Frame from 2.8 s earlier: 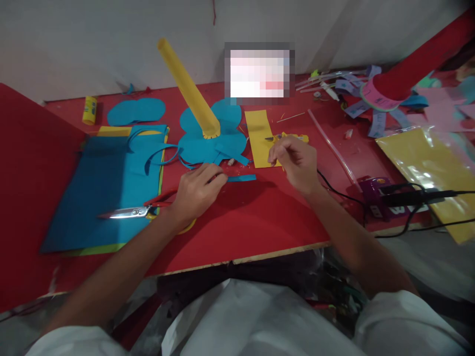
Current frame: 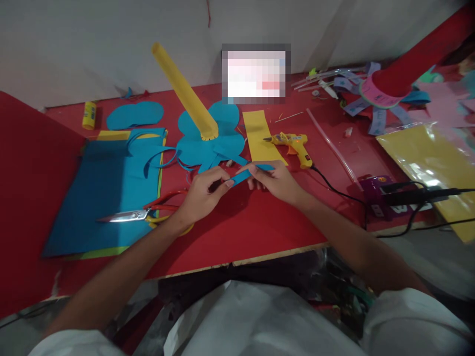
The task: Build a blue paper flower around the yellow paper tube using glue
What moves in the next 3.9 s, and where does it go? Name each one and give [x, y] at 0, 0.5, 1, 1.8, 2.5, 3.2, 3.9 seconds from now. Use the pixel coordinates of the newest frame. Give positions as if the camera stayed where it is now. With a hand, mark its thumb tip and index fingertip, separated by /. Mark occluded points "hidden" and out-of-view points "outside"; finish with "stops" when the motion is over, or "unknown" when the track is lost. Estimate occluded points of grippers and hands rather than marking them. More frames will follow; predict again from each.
blue paper strip: [249, 173] [248, 166] [250, 172] [244, 172] [251, 182] [251, 176] [234, 166]
left hand: [236, 180]/[228, 190] [233, 178]/[225, 188] [234, 180]/[228, 190] [233, 178]/[226, 187] [241, 185]/[232, 192] [235, 180]/[228, 191] [221, 170]/[213, 186]
right hand: [248, 167]/[241, 178] [278, 147]/[251, 174] [259, 158]/[243, 178] [249, 189]/[254, 179] [243, 176]/[260, 185] [266, 155]/[267, 177] [256, 165]/[256, 157]

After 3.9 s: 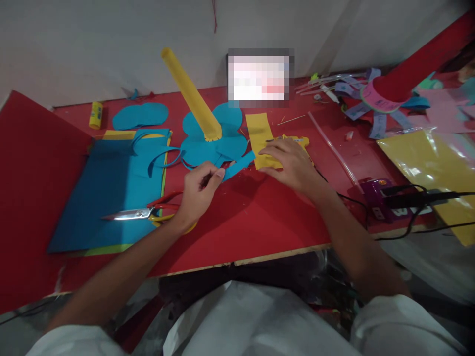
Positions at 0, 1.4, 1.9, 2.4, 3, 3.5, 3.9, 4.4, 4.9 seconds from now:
blue paper strip: [237, 167] [242, 193] stops
yellow paper offcut: [261, 139] [242, 158] [166, 157] [148, 138] stops
curved blue paper scraps: [165, 156] [165, 156] hidden hidden [175, 160] [126, 138] [133, 142] [140, 148] [140, 148]
long translucent hot glue stick: [335, 151] [335, 151] [335, 151] [335, 151] [335, 151] [335, 151] [335, 151] [334, 146] [329, 125]
left hand: [225, 170]/[216, 186] [231, 171]/[229, 161] [162, 147]/[159, 141] unknown
right hand: [258, 166]/[258, 159] [245, 194]/[232, 198] [247, 189]/[235, 189] [238, 200]/[233, 191] [253, 168]/[245, 167] [274, 155]/[272, 155] [302, 152]/[299, 148] [331, 151]/[334, 143] [319, 143]/[312, 140]

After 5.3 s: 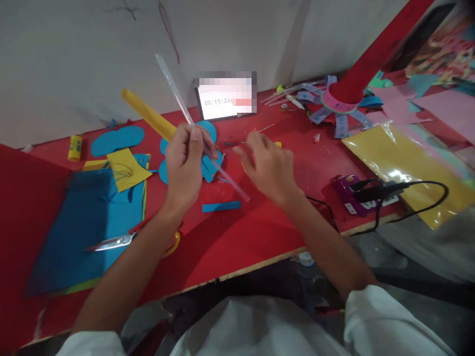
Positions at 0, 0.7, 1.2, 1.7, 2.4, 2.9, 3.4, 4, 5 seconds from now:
long translucent hot glue stick: [194, 133] [191, 152] [187, 158] [182, 164] [193, 166] [200, 172] [216, 175] [216, 178] [220, 175]
yellow hot glue gun: [277, 145] [266, 148] [263, 149] [257, 152] [245, 157] [251, 148] [253, 146] [255, 144] [257, 143]
left hand: [200, 126]/[210, 146] [214, 152]/[228, 143] [210, 156]/[222, 145] [209, 158]/[226, 151] [218, 160]/[224, 160] [224, 163]/[229, 163] [227, 172]/[227, 183] [230, 172]/[228, 186] [231, 174]/[228, 183]
right hand: [238, 150]/[244, 148] [276, 153]/[280, 157] [266, 160]/[274, 157] unknown

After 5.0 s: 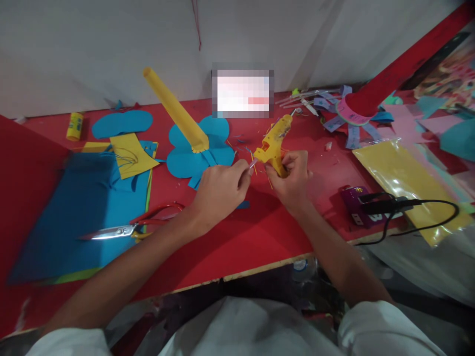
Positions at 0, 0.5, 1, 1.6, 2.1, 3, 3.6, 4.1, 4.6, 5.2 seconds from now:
long translucent hot glue stick: [245, 172] [247, 169] [248, 167] hidden hidden hidden hidden [370, 189] [267, 207] [274, 216]
yellow hot glue gun: [273, 143] [270, 144] [268, 145] [269, 145] [268, 146] [266, 148] [268, 147] [292, 152] [292, 154] hidden
left hand: [248, 172]/[243, 181] [249, 169]/[244, 183] [248, 171]/[248, 164] [246, 171]/[257, 158] [249, 169]/[257, 155] [248, 168]/[255, 149] [256, 172]/[250, 143] [226, 173]/[230, 169] [208, 182]/[216, 178] [228, 209]/[215, 197]
right hand: [267, 164]/[282, 165] [264, 166]/[279, 168] [262, 166]/[280, 168] [260, 167]/[278, 169] [259, 167]/[277, 172] [260, 168]/[276, 176] [264, 169]/[279, 158] [293, 161]/[293, 161] [295, 164]/[299, 158] [269, 156]/[266, 152]

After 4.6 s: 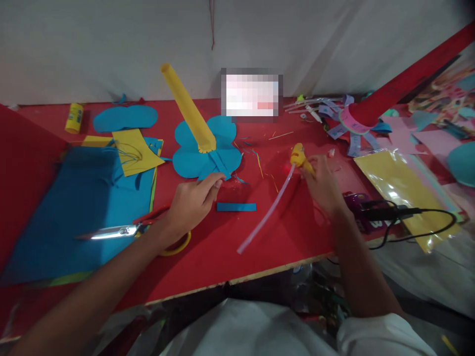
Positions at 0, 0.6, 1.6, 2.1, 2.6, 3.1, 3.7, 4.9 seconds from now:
long translucent hot glue stick: [271, 210] [281, 218] stops
yellow paper tube with blue petals: [206, 143] [206, 143] [205, 143] [200, 139] [194, 134] [185, 127] [186, 126] [218, 157]
short blue paper strip: hidden hidden hidden [240, 157] [266, 156] [271, 163] stops
tapered blue paper scrap: hidden hidden hidden [204, 180] [204, 180] [198, 186] [212, 193] hidden
small beige stick: hidden hidden hidden [242, 160] [259, 157] [262, 167] stops
left hand: [218, 182]/[224, 178] [234, 211]/[221, 198] [208, 114]/[193, 111] unknown
right hand: [301, 168]/[305, 163] [279, 159]/[275, 155] [227, 186]/[224, 173] [232, 180]/[229, 173] [262, 168]/[254, 160] [215, 195]/[200, 183] [219, 192]/[209, 187] [238, 168]/[245, 169]

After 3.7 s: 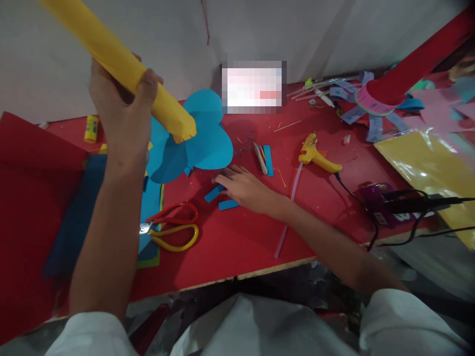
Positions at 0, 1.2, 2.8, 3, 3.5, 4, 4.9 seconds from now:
long translucent hot glue stick: [288, 213] [288, 213] [288, 213] [288, 213] [314, 213] [348, 208] [311, 247]
yellow hot glue gun: [312, 152] [312, 152] [312, 152] [312, 151] [310, 134] [262, 164] [242, 186]
yellow paper tube with blue petals: [183, 127] [221, 154] stops
left hand: [158, 81]/[138, 62] [222, 166]/[217, 141] [211, 170]/[197, 177] [212, 171]/[198, 178] [213, 172]/[198, 179] [214, 174]/[214, 173] [213, 173]/[209, 178]
right hand: [223, 189]/[214, 184] [239, 164]/[248, 164] [317, 166]/[316, 155] [315, 166]/[317, 153] [304, 151]/[307, 135] [261, 169]/[259, 163] [252, 180]/[250, 183]

